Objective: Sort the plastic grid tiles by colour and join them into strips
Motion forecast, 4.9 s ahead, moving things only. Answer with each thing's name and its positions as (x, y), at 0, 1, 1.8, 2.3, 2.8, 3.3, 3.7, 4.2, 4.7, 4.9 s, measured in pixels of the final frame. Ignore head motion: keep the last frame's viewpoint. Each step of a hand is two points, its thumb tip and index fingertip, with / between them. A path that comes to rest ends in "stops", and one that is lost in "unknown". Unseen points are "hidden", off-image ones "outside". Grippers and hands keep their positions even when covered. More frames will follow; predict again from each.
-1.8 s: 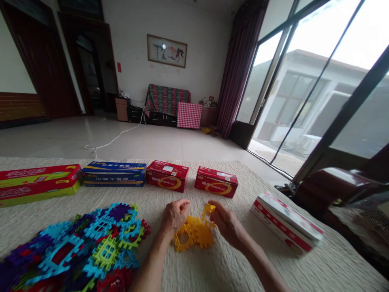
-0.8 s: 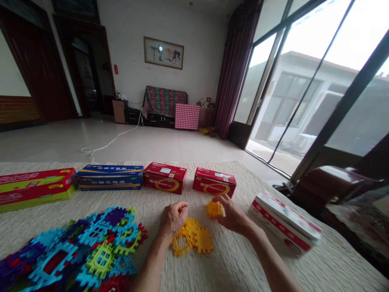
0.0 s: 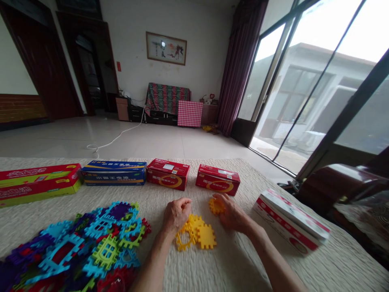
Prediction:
yellow solid tile: (206, 236) (207, 240) (216, 208) (216, 208) hidden hidden hidden hidden hidden hidden
yellow solid tile: hidden hidden (198, 231) (206, 231) (215, 208) (208, 211) (204, 216) (205, 225) stops
left hand: (188, 205)/(191, 202) (183, 221)/(183, 211) (179, 221)/(183, 210) stops
right hand: (224, 214)/(213, 196) (212, 253)/(206, 234) (215, 237)/(204, 219) (216, 240)/(205, 223) (222, 214)/(216, 200) (212, 216)/(207, 205) (214, 223)/(205, 208) (220, 216)/(213, 202) (223, 213)/(216, 200) (220, 214)/(215, 204)

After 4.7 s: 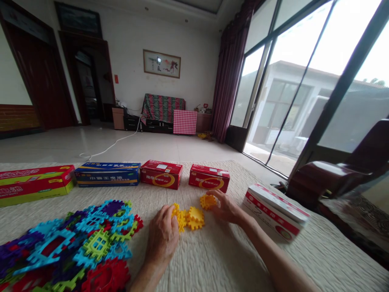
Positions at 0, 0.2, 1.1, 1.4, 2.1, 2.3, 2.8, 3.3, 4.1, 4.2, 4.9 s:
yellow open-centre tile: hidden hidden (209, 200) (214, 195) (216, 188) (201, 207) (211, 200) (209, 202) (209, 196) (210, 200) (212, 197)
right hand: (214, 207)/(207, 195) (211, 208)/(206, 199) (210, 206)/(209, 203) (217, 201)/(215, 197) (216, 196)/(217, 193) (204, 214)/(204, 209) (211, 206)/(213, 202) (219, 209)/(210, 204) (218, 203)/(213, 196) (217, 205)/(211, 199) (219, 203)/(214, 194)

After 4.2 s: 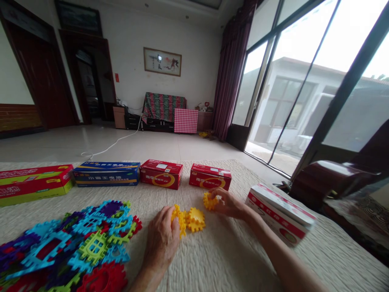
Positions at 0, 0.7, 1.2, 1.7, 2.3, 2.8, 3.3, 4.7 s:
yellow solid tile: (196, 217) (196, 217) (196, 217) (196, 217) (196, 217) (196, 218) (212, 198) hidden
yellow solid tile: hidden hidden hidden hidden hidden hidden (195, 222) (209, 199)
right hand: (218, 206)/(212, 200) (220, 203)/(215, 195) (220, 207)/(212, 200) (221, 209)/(212, 200) (217, 206)/(210, 202) (200, 223)/(196, 219) (217, 203)/(211, 197) (212, 207)/(205, 197)

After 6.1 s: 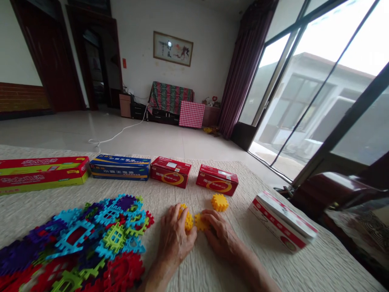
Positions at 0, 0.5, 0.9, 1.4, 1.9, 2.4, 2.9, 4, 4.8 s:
yellow solid tile: (201, 221) (223, 213) (223, 215) (224, 214) (224, 214) (224, 214) (224, 214) hidden hidden
yellow square frame tile: hidden hidden hidden (193, 223) (201, 229) (200, 234) (227, 219) stops
yellow four-pane window tile: hidden hidden hidden hidden (189, 221) (188, 220) (189, 224) (190, 230) (194, 230)
left hand: (190, 225)/(188, 209) (189, 224)/(188, 210) (190, 224)/(189, 208) (191, 228)/(193, 205) (186, 225)/(190, 205) (184, 223)/(190, 206) (185, 222)/(190, 206) (180, 219)/(186, 208) (183, 213)/(187, 208)
right hand: (209, 231)/(201, 223) (230, 222)/(222, 205) (228, 225)/(218, 208) (203, 228)/(194, 220) (206, 219)/(199, 217) (203, 243)/(194, 227) (233, 228)/(224, 208) (207, 252)/(198, 228) (213, 230)/(206, 231)

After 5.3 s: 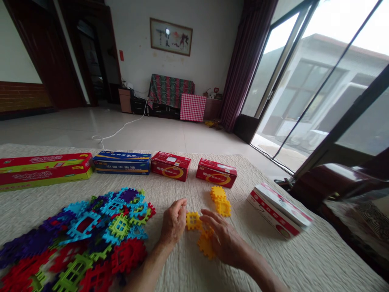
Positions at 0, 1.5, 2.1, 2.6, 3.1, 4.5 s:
yellow solid tile: (207, 246) (207, 246) (214, 241) (220, 223) (225, 217) hidden
yellow four-pane window tile: (193, 221) (193, 221) (193, 221) (193, 221) (193, 221) (227, 221)
left hand: (183, 207)/(187, 201) (184, 208)/(188, 202) (184, 208)/(189, 202) (184, 208)/(189, 203) (181, 207)/(187, 202) (193, 218)/(199, 211)
right hand: (218, 239)/(200, 220) (216, 264)/(202, 249) (216, 247)/(209, 224) (227, 235)/(216, 215) (234, 226)/(222, 208) (234, 229)/(228, 213)

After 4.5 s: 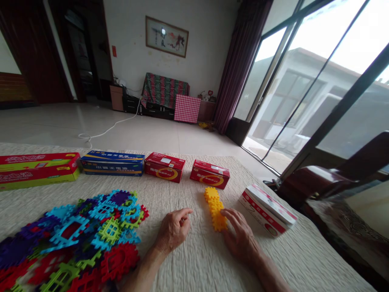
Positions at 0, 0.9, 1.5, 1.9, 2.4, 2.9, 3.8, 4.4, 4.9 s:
green open-centre tile: hidden (132, 215) (129, 218) (127, 220) (124, 224) (166, 225) (175, 214) (169, 221) (168, 215)
green four-pane window tile: (111, 230) (111, 230) (111, 230) (85, 254) (79, 260) (127, 236) (167, 224) (160, 227) (164, 220)
left hand: (187, 219)/(193, 213) (184, 218)/(192, 211) (71, 252)/(94, 234) (72, 272)/(81, 248) (61, 274)/(78, 250) (113, 252)/(126, 234) (165, 230)/(164, 207) (138, 215)/(148, 210) (131, 218)/(135, 223)
right hand: (227, 229)/(221, 213) (218, 229)/(212, 217) (123, 248)/(115, 237) (105, 242)/(103, 234) (119, 227)/(120, 222) (169, 221)/(168, 213) (182, 213)/(183, 206) (165, 231)/(161, 217) (163, 227)/(160, 219)

